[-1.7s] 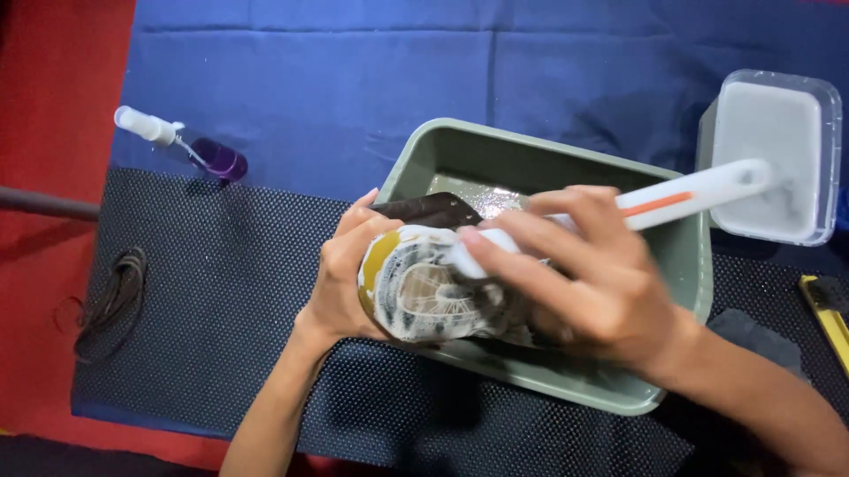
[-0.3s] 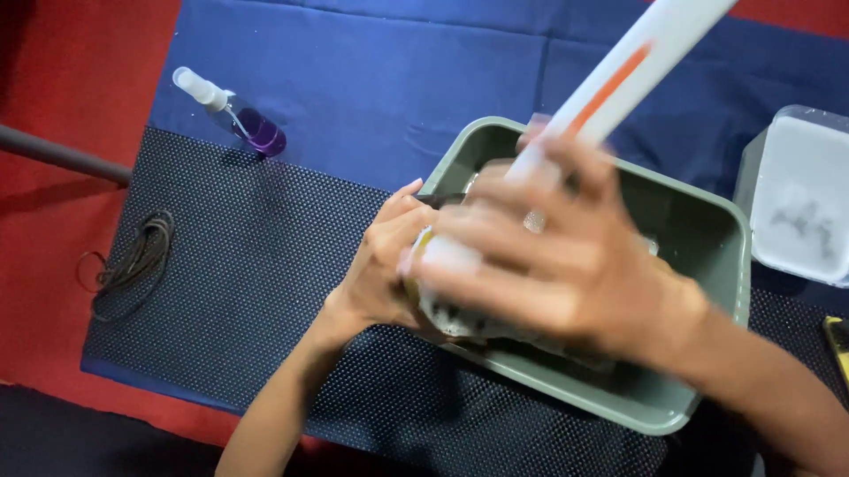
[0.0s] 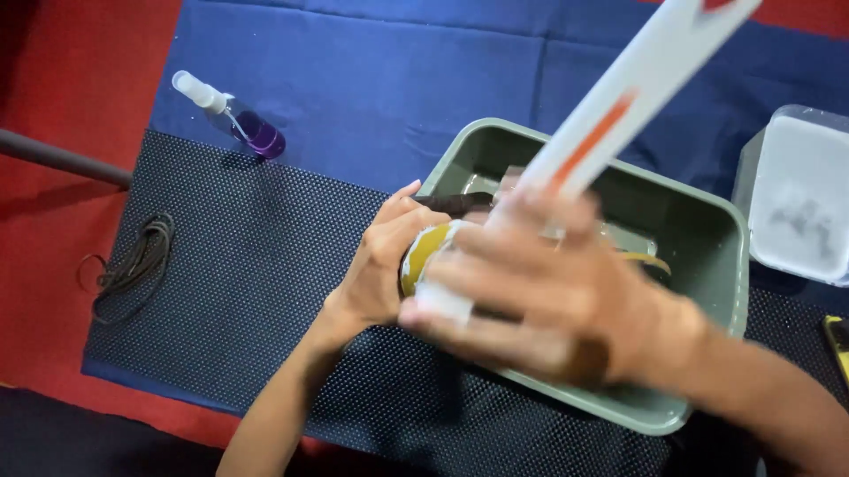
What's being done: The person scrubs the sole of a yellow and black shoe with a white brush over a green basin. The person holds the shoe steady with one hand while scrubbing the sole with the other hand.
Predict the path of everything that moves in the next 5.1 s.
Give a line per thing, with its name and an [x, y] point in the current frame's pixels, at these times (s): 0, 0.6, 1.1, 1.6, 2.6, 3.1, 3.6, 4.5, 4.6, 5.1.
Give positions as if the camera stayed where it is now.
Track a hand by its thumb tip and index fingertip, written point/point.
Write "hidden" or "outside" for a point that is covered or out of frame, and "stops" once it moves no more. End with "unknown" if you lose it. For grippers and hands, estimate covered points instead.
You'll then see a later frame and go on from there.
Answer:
white scrub brush with orange stripe: [564, 170] [587, 231] [606, 184] [635, 145] [663, 185] [648, 227] [651, 238] [709, 205] [700, 227] [729, 215]
yellow and black shoe: [484, 272] [488, 267] [493, 269] [498, 285] [495, 278] [508, 279] stops
left hand: [444, 277]/[449, 232] [441, 288]/[449, 233] [444, 286]/[446, 235] [463, 329]/[450, 229] [473, 338]/[458, 232] [460, 326]/[448, 231] [454, 330]/[444, 235] [471, 336]/[454, 226] stops
right hand: [439, 327]/[412, 316] [445, 360]/[421, 351] [459, 326]/[440, 323] [490, 249]/[471, 245] [525, 296]/[509, 288] [528, 343]/[535, 334] [530, 357]/[523, 353] [601, 299]/[562, 289] [584, 332]/[555, 320] [603, 301]/[576, 293]

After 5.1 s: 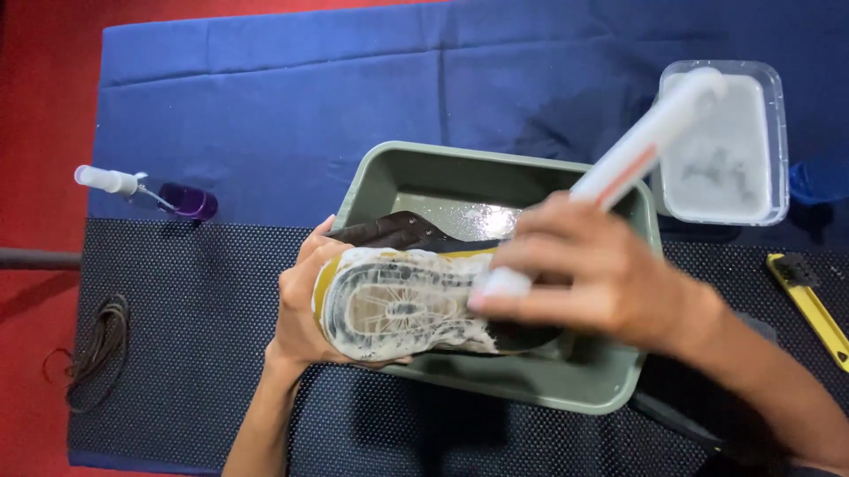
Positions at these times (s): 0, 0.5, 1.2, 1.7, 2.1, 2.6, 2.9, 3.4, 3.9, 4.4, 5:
white scrub brush with orange stripe: [594, 189] [634, 146] [600, 199] [638, 164] [623, 171] [581, 226] [586, 214] [580, 229] [574, 220] [579, 201] [557, 224]
left hand: [407, 354]/[372, 258] [407, 346]/[373, 252] [402, 349]/[366, 261] [404, 351]/[366, 252] [403, 351]/[366, 252] [394, 346]/[363, 257] [403, 355]/[367, 256] [387, 338]/[362, 259] [385, 336]/[362, 256] [408, 350]/[370, 252] [395, 344]/[365, 256]
right hand: [503, 296]/[476, 294] [570, 223]/[505, 252] [512, 319]/[482, 321] [561, 272]/[504, 271] [547, 279]/[500, 280] [515, 343]/[472, 340] [504, 339]/[473, 330] [497, 346]/[469, 338] [478, 344]/[467, 333] [485, 313]/[473, 303] [466, 354]/[457, 352]

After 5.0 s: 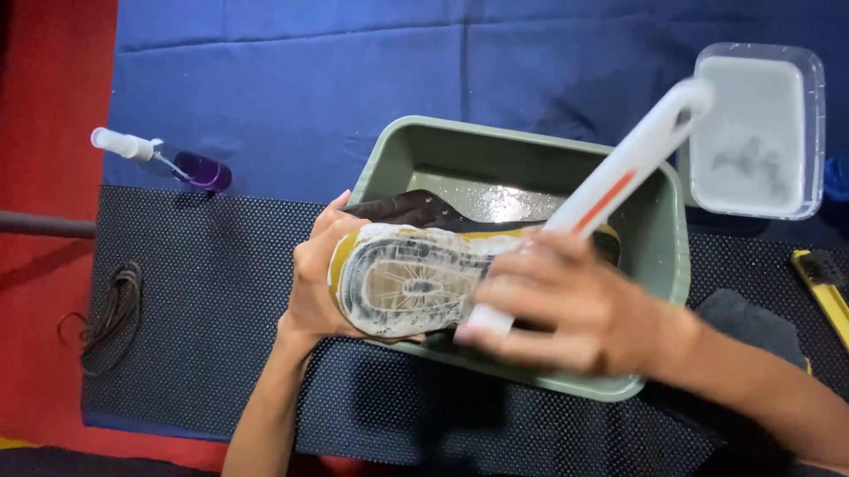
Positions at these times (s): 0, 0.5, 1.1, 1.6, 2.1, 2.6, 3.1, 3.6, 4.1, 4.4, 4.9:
white scrub brush with orange stripe: [584, 209] [607, 172] [589, 197] [619, 209] [625, 177] [609, 195] [630, 156] [639, 144] [627, 159] [622, 155] [603, 177]
right hand: [482, 336]/[473, 334] [503, 290]/[489, 279] [496, 323]/[460, 323] [517, 340]/[485, 325] [511, 294]/[484, 289] [512, 323]/[486, 321] [511, 277]/[495, 266] [540, 254]/[508, 241] [518, 270]/[492, 261] [511, 261]/[489, 251] [485, 300]/[477, 290]

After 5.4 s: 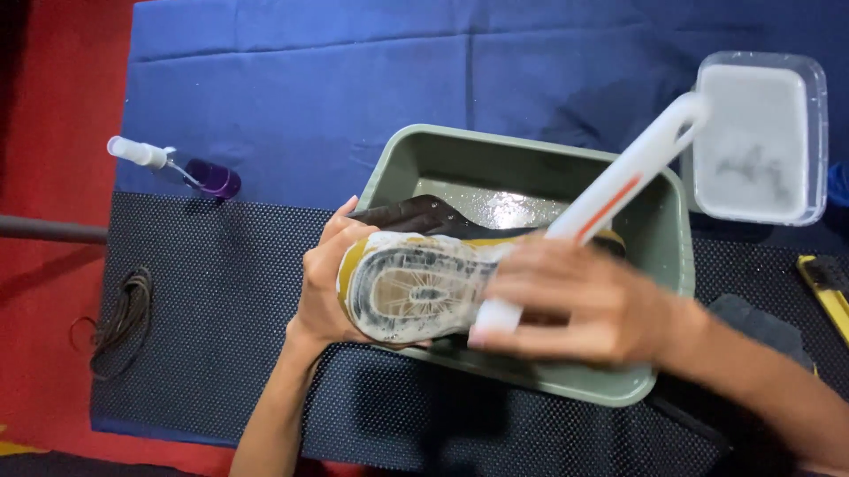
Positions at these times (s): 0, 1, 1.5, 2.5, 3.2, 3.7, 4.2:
white scrub brush with orange stripe: [588, 216] [578, 224] [597, 208] [602, 199] [641, 160] [632, 174] [597, 226]
left hand: [423, 337]/[393, 247] [405, 328]/[385, 245] [408, 336]/[388, 243] [402, 316]/[382, 242] [426, 340]/[397, 238] [427, 336]/[400, 237] [412, 329]/[386, 253]
right hand: [516, 339]/[482, 333] [499, 329]/[458, 328] [509, 304]/[480, 305] [511, 332]/[501, 327] [563, 292]/[521, 279] [535, 308]/[518, 302] [528, 353]/[497, 356]

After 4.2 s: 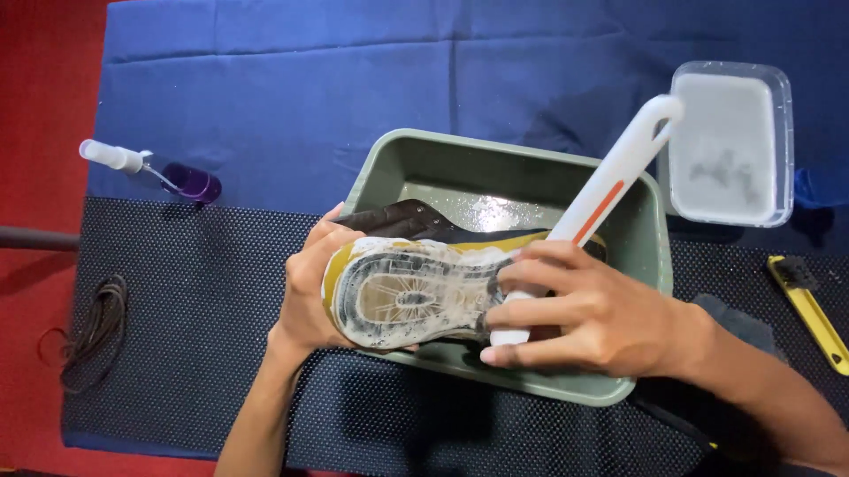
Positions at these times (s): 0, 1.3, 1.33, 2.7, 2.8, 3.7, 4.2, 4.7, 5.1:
white scrub brush with orange stripe: [581, 223] [636, 141] [632, 145] [610, 178] [617, 177] [607, 193] [611, 196] [596, 217] [577, 220]
left hand: [400, 329]/[373, 253] [415, 337]/[387, 234] [414, 338]/[385, 236] [412, 338]/[385, 243] [399, 323]/[374, 244] [411, 333]/[384, 237] [398, 319]/[375, 241] [397, 310]/[375, 245] [396, 306]/[377, 247]
right hand: [516, 349]/[485, 354] [564, 219]/[527, 254] [553, 244]/[518, 268] [530, 293]/[493, 287] [523, 309]/[495, 300] [571, 230]/[505, 250] [528, 244]/[505, 257] [515, 260]/[487, 288] [504, 263]/[480, 290]

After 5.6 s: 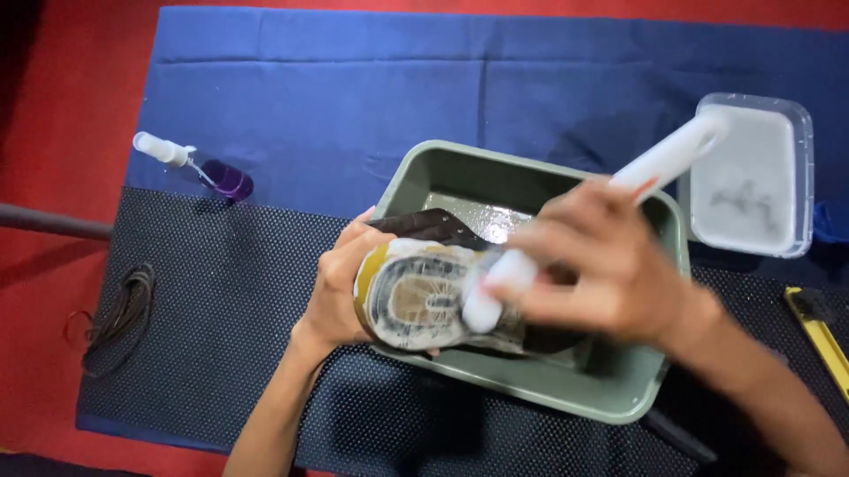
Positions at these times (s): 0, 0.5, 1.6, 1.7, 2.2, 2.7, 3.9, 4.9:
white scrub brush with orange stripe: [593, 216] [578, 219] [553, 218] [561, 216] [551, 210] [528, 193] [490, 125] [519, 175]
left hand: [427, 327]/[407, 248] [433, 331]/[408, 250] [426, 315]/[408, 257] [424, 307]/[409, 249] [420, 310]/[406, 248] [416, 306]/[404, 250] [420, 303]/[406, 232] [420, 319]/[404, 246]
right hand: [517, 259]/[498, 285] [509, 271]/[474, 283] [473, 268]/[440, 279] [490, 265]/[448, 290] [476, 270]/[425, 282] [448, 244]/[384, 272] [416, 196]/[365, 222] [442, 246]/[401, 268]

